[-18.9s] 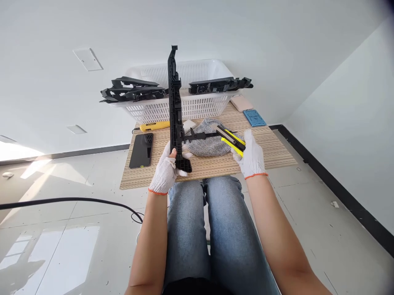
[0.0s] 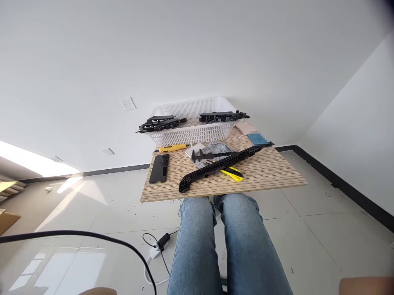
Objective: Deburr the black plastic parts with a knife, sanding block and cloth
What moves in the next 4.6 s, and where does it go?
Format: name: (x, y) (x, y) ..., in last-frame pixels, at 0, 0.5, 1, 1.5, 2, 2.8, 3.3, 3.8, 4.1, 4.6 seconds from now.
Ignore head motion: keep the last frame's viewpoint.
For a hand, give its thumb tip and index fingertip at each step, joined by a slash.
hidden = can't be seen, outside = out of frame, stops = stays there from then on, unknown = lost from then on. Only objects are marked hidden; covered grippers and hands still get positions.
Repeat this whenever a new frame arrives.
long black plastic part: (223, 164) (223, 164) (223, 164) (218, 162) (204, 171) (185, 148) (189, 160) stops
yellow and black utility knife: (231, 173) (231, 173) (231, 173) (227, 171) (232, 167) (221, 155) (214, 176) stops

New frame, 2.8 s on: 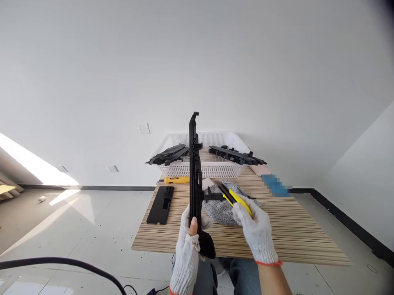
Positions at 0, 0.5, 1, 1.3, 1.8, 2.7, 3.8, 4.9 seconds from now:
long black plastic part: (195, 182) (198, 195) stops
yellow and black utility knife: (236, 200) (226, 224) (226, 220) (225, 220) (226, 221) (224, 230) stops
left hand: (195, 213)/(194, 205) (201, 224)/(194, 208) (201, 224)/(192, 205) (202, 224)/(190, 205) (202, 224)/(194, 205) (195, 222)/(195, 205) (178, 222)/(196, 208) (174, 221)/(196, 208)
right hand: (232, 200)/(229, 194) (228, 213)/(230, 225) (230, 212)/(231, 220) (228, 212)/(231, 222) (229, 212)/(232, 222) (225, 217)/(237, 237) (222, 220)/(234, 238) (221, 218)/(233, 236)

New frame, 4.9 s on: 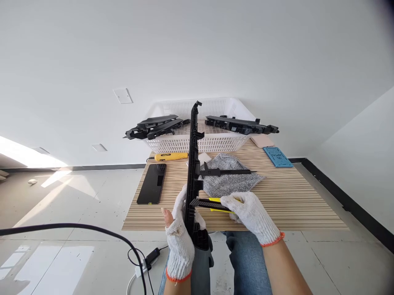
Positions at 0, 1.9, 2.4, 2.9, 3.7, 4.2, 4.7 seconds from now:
long black plastic part: (193, 173) (192, 174) hidden hidden (191, 173) (204, 180) (205, 189)
yellow and black utility knife: (218, 204) (217, 204) (215, 205) (214, 207) (229, 195) (237, 189) (245, 183)
right hand: (217, 197)/(230, 213) (216, 196)/(229, 211) (215, 198)/(229, 215) (214, 200)/(230, 213) (230, 186)/(229, 204) (236, 187)/(242, 206) (236, 194)/(237, 181)

